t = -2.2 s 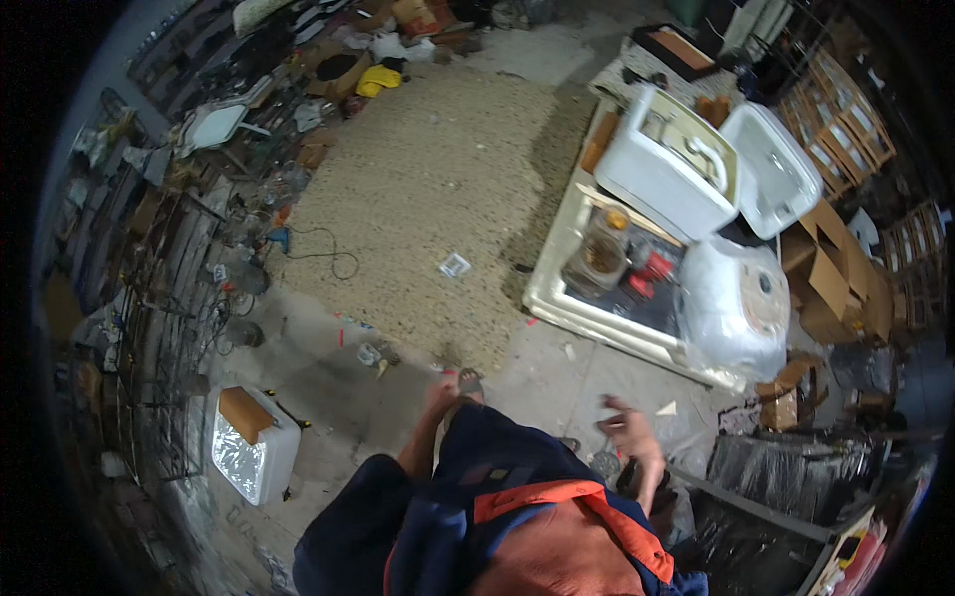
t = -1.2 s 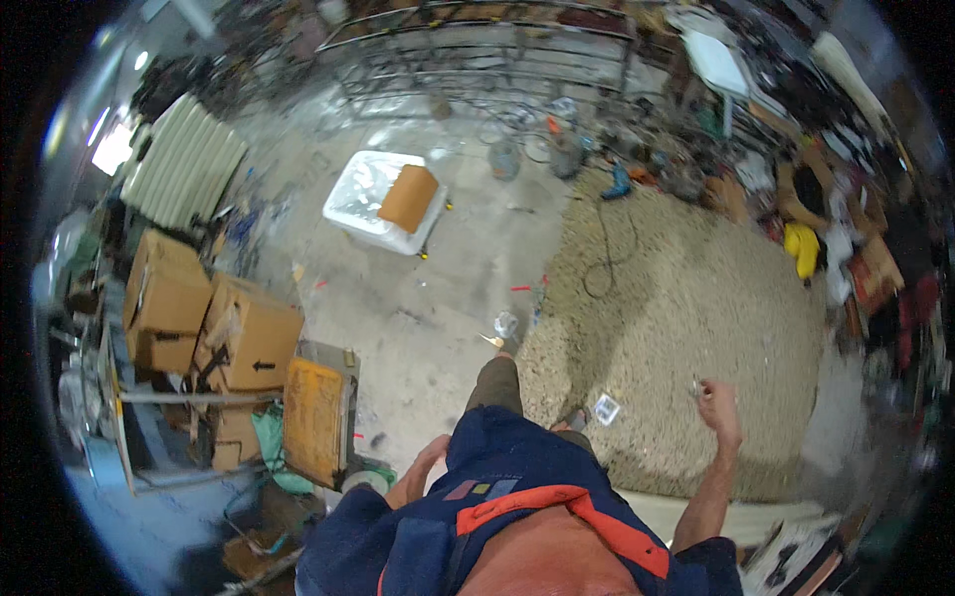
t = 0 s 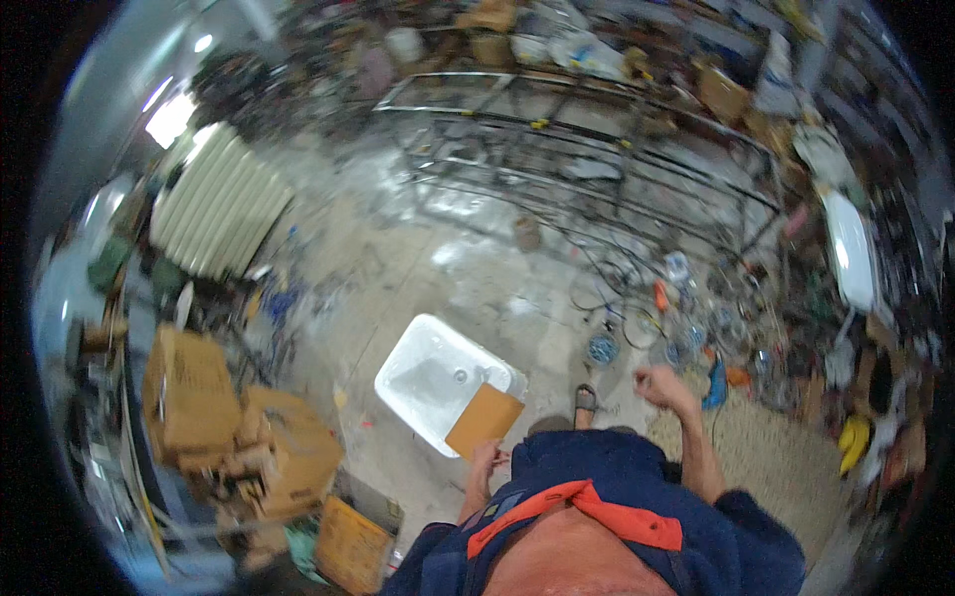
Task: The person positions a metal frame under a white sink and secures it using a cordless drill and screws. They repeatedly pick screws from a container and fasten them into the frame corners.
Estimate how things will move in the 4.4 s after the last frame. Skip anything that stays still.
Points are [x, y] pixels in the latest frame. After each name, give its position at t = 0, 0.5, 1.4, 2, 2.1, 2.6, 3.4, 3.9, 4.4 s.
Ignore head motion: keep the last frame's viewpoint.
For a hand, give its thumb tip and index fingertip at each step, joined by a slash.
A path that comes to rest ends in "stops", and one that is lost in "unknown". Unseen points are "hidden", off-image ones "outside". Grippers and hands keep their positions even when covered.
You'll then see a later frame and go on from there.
black metal frame with yellow casters: [591, 116] [591, 116] [591, 116] [605, 113] [602, 113] [610, 116] [674, 74] [766, 357] [744, 549]
left hand: [491, 438]/[495, 445] [486, 351]/[489, 359] [504, 189]/[508, 196] [569, 116]/[565, 110] [562, 115]/[559, 110] [577, 106]/[572, 112] [647, 72]/[644, 61] [754, 281]/[756, 274] [790, 497]/[797, 493]
right hand: [638, 390]/[637, 379] [638, 261]/[638, 260] [639, 226]/[643, 229] [632, 158]/[640, 164] [625, 153]/[634, 158] [640, 179]/[659, 179] [499, 367]/[498, 376] [601, 431]/[608, 443] [758, 589]/[778, 590]

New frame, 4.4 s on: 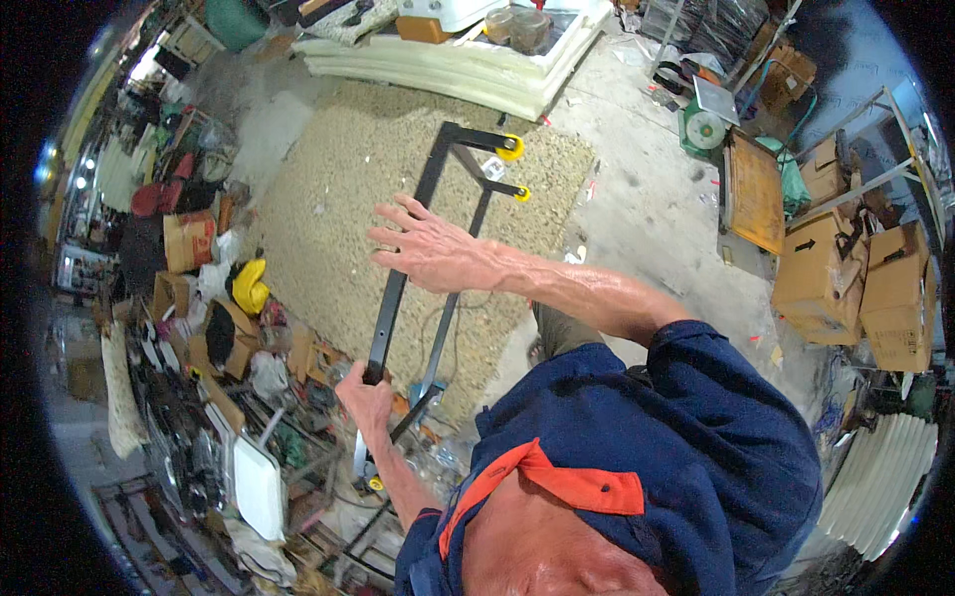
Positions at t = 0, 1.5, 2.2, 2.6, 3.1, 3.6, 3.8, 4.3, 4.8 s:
black metal frame with yellow casters: [430, 305] outside outside outside outside outside outside outside outside
left hand: [381, 374]/[374, 379] [309, 32]/[309, 19] outside outside outside outside outside stops
right hand: [412, 266]/[377, 256] outside/[401, 4] outside outside outside outside stops

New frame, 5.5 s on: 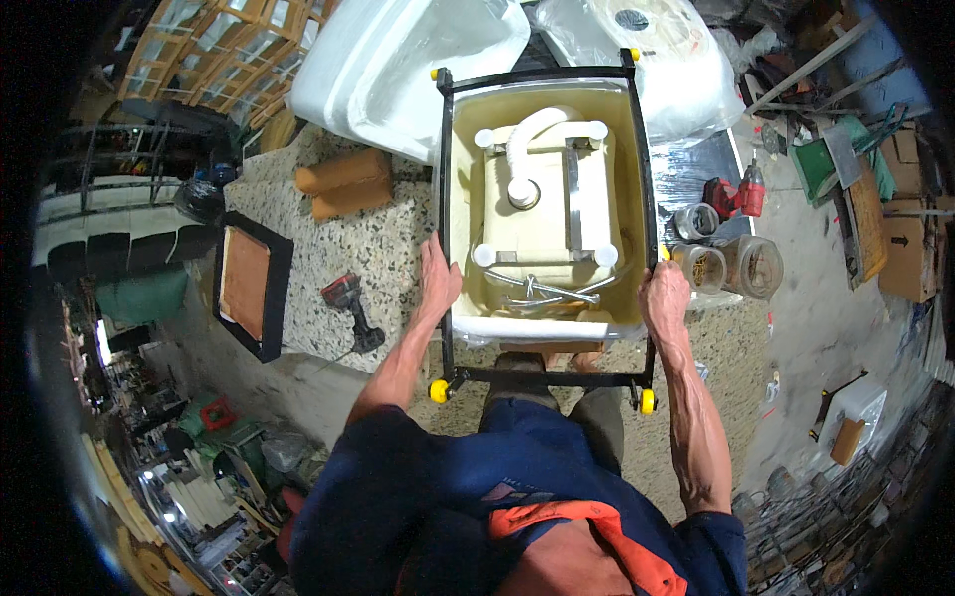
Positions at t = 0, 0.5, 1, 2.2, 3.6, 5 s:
black metal frame with yellow casters: [546, 223] [542, 229] [536, 229] [545, 228] [550, 196] [565, 219]
left hand: [452, 266]/[433, 232] [449, 254]/[437, 225] [466, 256]/[449, 227] [457, 249]/[442, 222] [463, 219]/[458, 215] [457, 234]/[451, 221]
right hand: [647, 272]/[656, 278] [646, 263]/[656, 269] [663, 263]/[675, 269] [650, 252]/[666, 257] [660, 237]/[669, 235] [654, 271]/[666, 266]

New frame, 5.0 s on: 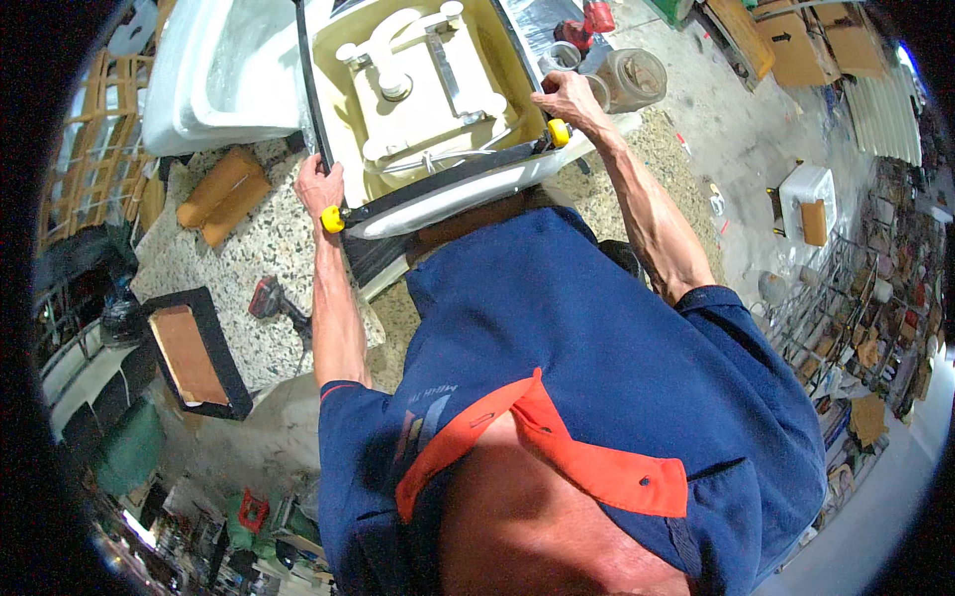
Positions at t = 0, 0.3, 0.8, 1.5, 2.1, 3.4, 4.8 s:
black metal frame with yellow casters: [422, 82] [417, 85] [413, 86] [379, 85] [379, 85] [401, 65] [413, 55]
left hand: [334, 165]/[324, 158] [339, 166]/[328, 157] [338, 165]/[324, 159] [356, 231]/[353, 235] [373, 222]/[369, 218] [304, 80]/[305, 77] outside
right hand: [534, 96]/[544, 91] [542, 99]/[551, 95] [537, 99]/[552, 96] [552, 65]/[563, 58] [458, 253]/[435, 230] [306, 78]/[324, 75] [490, 7]/[500, 7]

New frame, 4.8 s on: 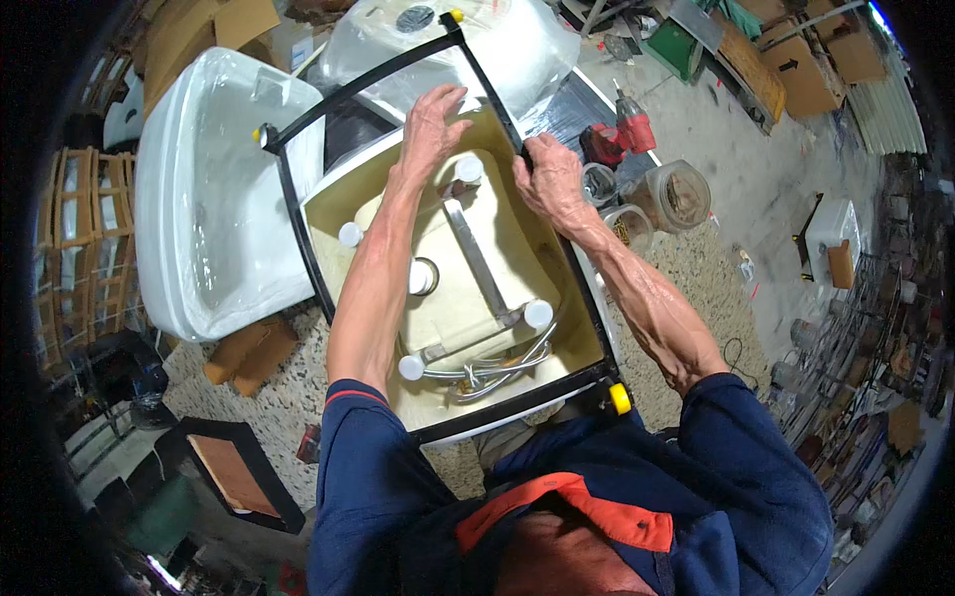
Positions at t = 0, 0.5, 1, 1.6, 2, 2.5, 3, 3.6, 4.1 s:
black metal frame with yellow casters: [436, 238] [448, 221] [435, 242] [446, 283] [451, 289] [449, 298] [462, 295] [435, 257] [418, 250]
left hand: [466, 118]/[465, 95] [477, 97]/[472, 98] [446, 103]/[438, 88] [355, 365]/[356, 358] [373, 370]/[358, 359] [375, 363]/[359, 362] [374, 370]/[360, 370] [363, 371]/[350, 378] [361, 372]/[346, 378]
right hand: [520, 159]/[532, 156] [522, 164]/[531, 158] [518, 166]/[532, 146] [629, 314]/[624, 302] [620, 345]/[621, 331] [597, 361]/[610, 336] [580, 359]/[607, 333] [620, 343]/[619, 321] [603, 297]/[607, 293]

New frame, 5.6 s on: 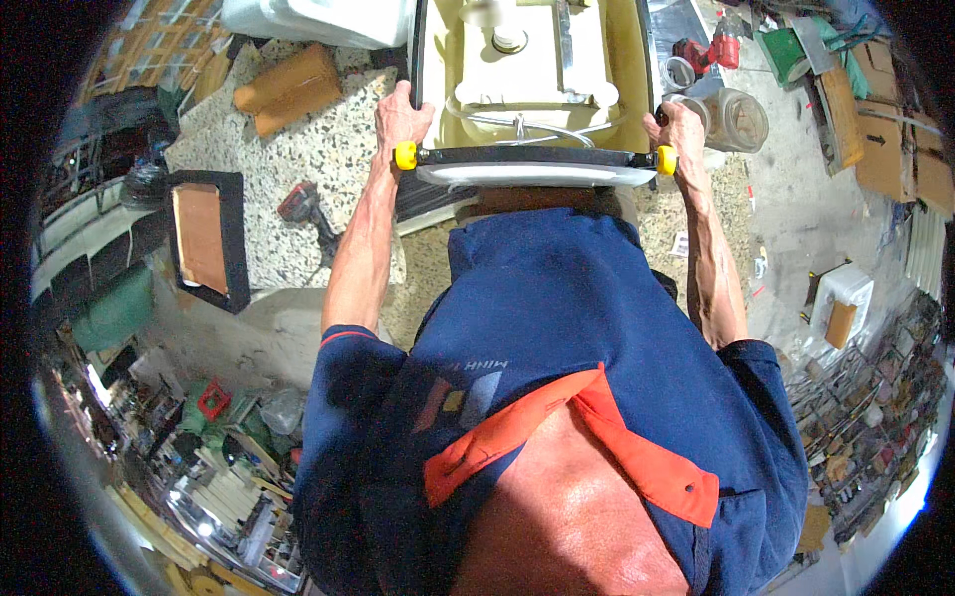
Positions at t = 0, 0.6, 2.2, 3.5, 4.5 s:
black metal frame with yellow casters: [531, 48] [533, 37] [534, 38] [526, 7] hidden
left hand: [427, 101]/[412, 97] [408, 94]/[411, 107] [427, 88]/[412, 81] [525, 233]/[525, 231] [646, 424]/[644, 409]
right hand: [646, 117]/[664, 122] [648, 113]/[668, 121] [649, 103]/[664, 100] [623, 339]/[621, 341] [548, 464]/[544, 460]

